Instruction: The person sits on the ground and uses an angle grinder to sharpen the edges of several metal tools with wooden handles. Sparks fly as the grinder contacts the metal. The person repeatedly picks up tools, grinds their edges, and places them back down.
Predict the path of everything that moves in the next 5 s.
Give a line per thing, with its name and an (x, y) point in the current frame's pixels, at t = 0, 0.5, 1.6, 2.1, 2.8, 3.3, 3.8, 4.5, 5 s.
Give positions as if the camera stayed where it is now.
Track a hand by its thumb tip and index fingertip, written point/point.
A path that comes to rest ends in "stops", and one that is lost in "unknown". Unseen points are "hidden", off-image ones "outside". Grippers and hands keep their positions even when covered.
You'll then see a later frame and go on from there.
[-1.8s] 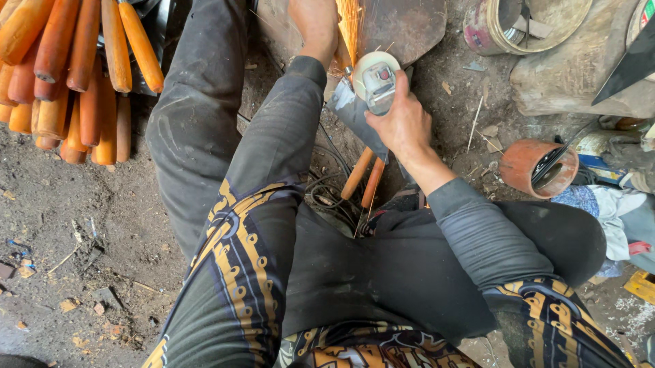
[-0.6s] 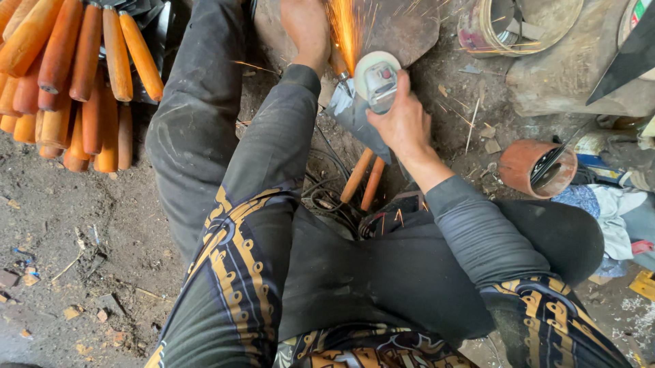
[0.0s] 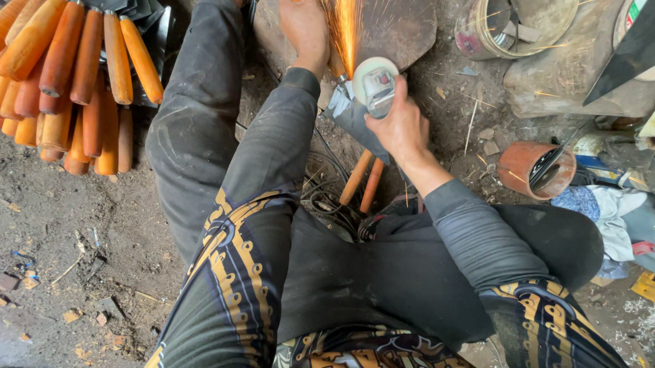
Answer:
angle grinder: (387, 110) (379, 111) (407, 132) (385, 146) (393, 133) (406, 104) (393, 94) (438, 110) (499, 130)
trowel with brownish wooden handle: (341, 79) (338, 83) (361, 121) (360, 126) (368, 137) (146, 51) outside outside (93, 18)
left hand: outside outside (358, 158)/(341, 151) (364, 164)/(347, 156) (344, 167)/(330, 151) (172, 84)/(150, 71) (35, 31)/(20, 21) (89, 27)/outside (378, 181)/(364, 180)
right hand: (367, 117)/(397, 75) (363, 113)/(395, 72) (383, 136)/(422, 98) (368, 153)/(400, 111) (373, 139)/(405, 97) (383, 105)/(428, 67) (373, 96)/(421, 57) (416, 104)/(470, 74) (476, 120)/(549, 89)

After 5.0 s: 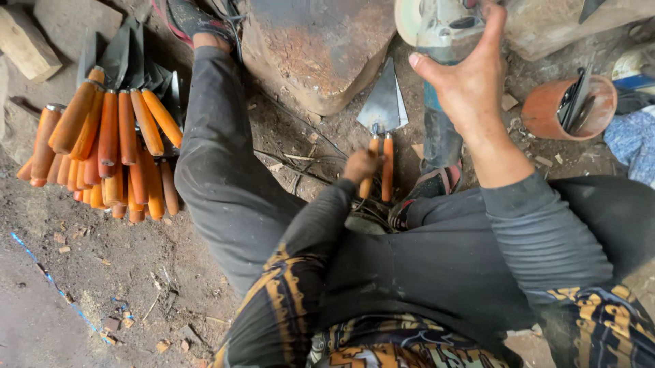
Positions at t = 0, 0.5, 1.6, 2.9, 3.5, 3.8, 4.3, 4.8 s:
angle grinder: (442, 66) (505, 60) (364, 113) (362, 100) (362, 101) (367, 101) (365, 110) (369, 102)
trowel with light orange wooden handle: (376, 136) (352, 81) (339, 96) stops
left hand: (384, 158)/(373, 160) (369, 133)/(354, 134) (344, 119)/(345, 129) stops
right hand: (418, 64)/(477, 7) (481, 58)/outside (357, 122)/(370, 78) (352, 112)/(369, 63) (352, 113)/(369, 64) (355, 114)/(371, 67) (358, 119)/(374, 71) (358, 117)/(375, 72)

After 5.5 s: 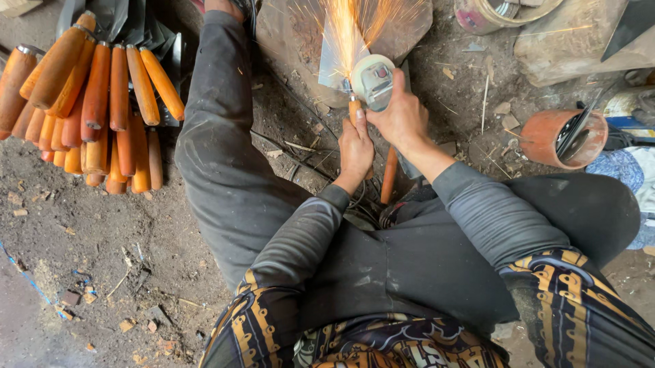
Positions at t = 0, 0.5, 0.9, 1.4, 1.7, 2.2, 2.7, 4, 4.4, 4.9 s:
angle grinder: (384, 102) (384, 99) (383, 101) (379, 102) (382, 97) (384, 94) (394, 91) (390, 97) (407, 99) (442, 84)
trowel with light orange wooden handle: (351, 88) (352, 88) (353, 89) (350, 90) (353, 93) (353, 91) (353, 89) (357, 93) (355, 91) (307, 57)
left hand: (359, 113)/(357, 124) (360, 113)/(357, 127) (359, 113)/(356, 126) (359, 113)/(355, 126) (359, 115)/(353, 128) (361, 114)/(355, 129) (360, 114)/(353, 129) (361, 115)/(351, 130) (359, 116)/(350, 132) (226, 97)/(255, 82)
right hand: (363, 113)/(393, 74) (366, 109)/(393, 68) (365, 111)/(394, 68) (361, 112)/(391, 66) (363, 107)/(393, 65) (368, 105)/(393, 58) (374, 104)/(401, 59) (376, 103)/(402, 63) (385, 103)/(414, 66) (419, 74)/(469, 36)

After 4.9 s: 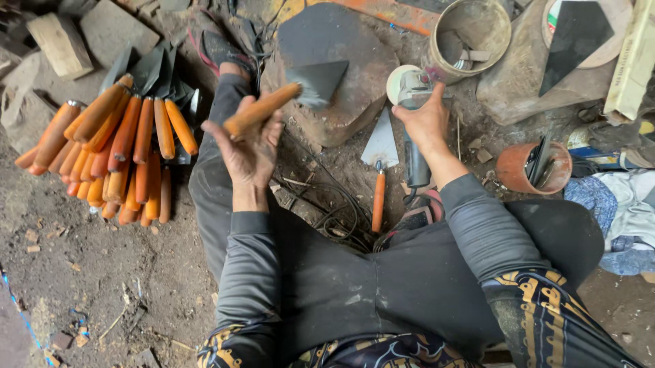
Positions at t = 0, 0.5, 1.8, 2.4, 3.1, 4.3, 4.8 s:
angle grinder: (414, 118) (412, 111) (369, 130) stops
trowel with light orange wooden handle: (299, 89) (306, 93) (338, 102) (337, 109) (344, 108) (339, 100) (336, 103)
left hand: (229, 117)/(254, 107) (254, 42)/(255, 50) (304, 47)/(299, 51) (321, 51)/(323, 59) (332, 49)/(335, 60) (317, 40)/(320, 50) (320, 35)/(314, 42)
right hand: (395, 109)/(434, 80) (392, 109)/(428, 81) (357, 141)/(376, 105) (356, 136)/(377, 99) (359, 139)/(379, 101) (358, 132)/(379, 92) (357, 136)/(379, 96)

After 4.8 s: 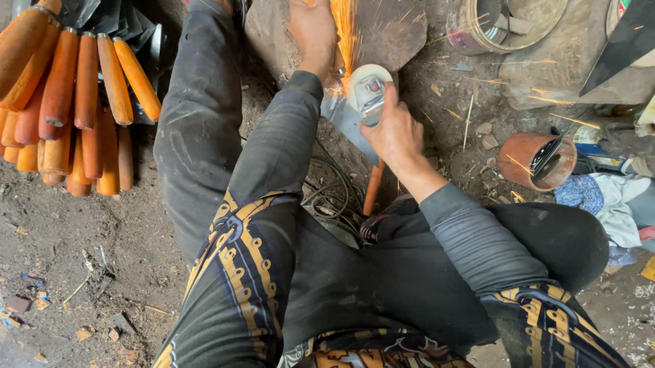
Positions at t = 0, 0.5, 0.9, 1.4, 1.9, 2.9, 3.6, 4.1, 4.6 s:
angle grinder: (377, 116) (378, 107) (380, 106) (381, 109) (375, 107) (385, 109) (375, 102) (395, 102) (405, 111)
trowel with light orange wooden handle: (338, 80) (338, 80) (342, 79) (343, 80) (340, 80) (336, 80) (338, 78) (331, 85) (332, 108)
left hand: outside outside/(326, 3) outside/(322, 3) outside/(321, 1) outside outside/(300, 3) outside/(304, 1) (290, 22)/(283, 28) (300, 144)/(274, 147)
right hand: (363, 126)/(393, 79) (358, 115)/(388, 79) (360, 111)/(392, 72) (362, 114)/(394, 71) (361, 114)/(393, 68) (363, 121)/(396, 76) (359, 109)/(390, 64) (376, 106)/(408, 67) (380, 114)/(421, 76)

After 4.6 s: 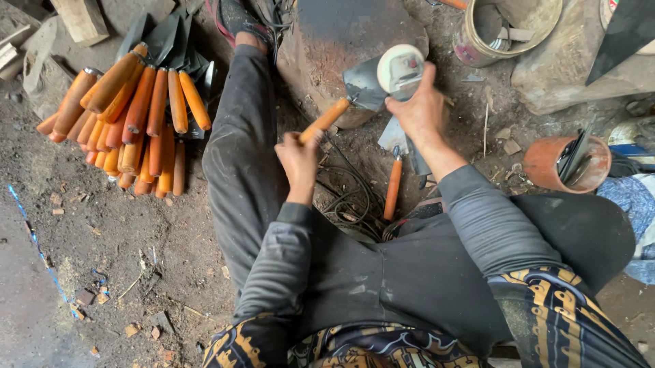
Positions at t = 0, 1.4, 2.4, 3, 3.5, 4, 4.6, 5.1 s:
angle grinder: (409, 97) (381, 84) (446, 78) (533, 124) (431, 120) (373, 128) (372, 115) (375, 114)
trowel with light orange wooden handle: (347, 101) (306, 97) (148, 22) stops
trowel with reddish-orange wooden handle: (398, 156) (398, 156) (398, 156) (403, 140) (343, 111) (343, 112) (347, 110) (350, 109)
left hand: (318, 132)/(297, 135) (313, 138)/(300, 131) (299, 112)/(297, 110) (400, 172)/(387, 168) (351, 139)/(341, 149) (351, 139)/(346, 149) (354, 135)/(348, 146) (355, 134)/(350, 144)
right hand: (387, 100)/(422, 65) (362, 89)/(393, 54) (427, 78)/(475, 39) (513, 113)/(579, 82) (405, 130)/(452, 87) (365, 139)/(385, 96) (362, 128)/(383, 84) (363, 123)/(385, 82)

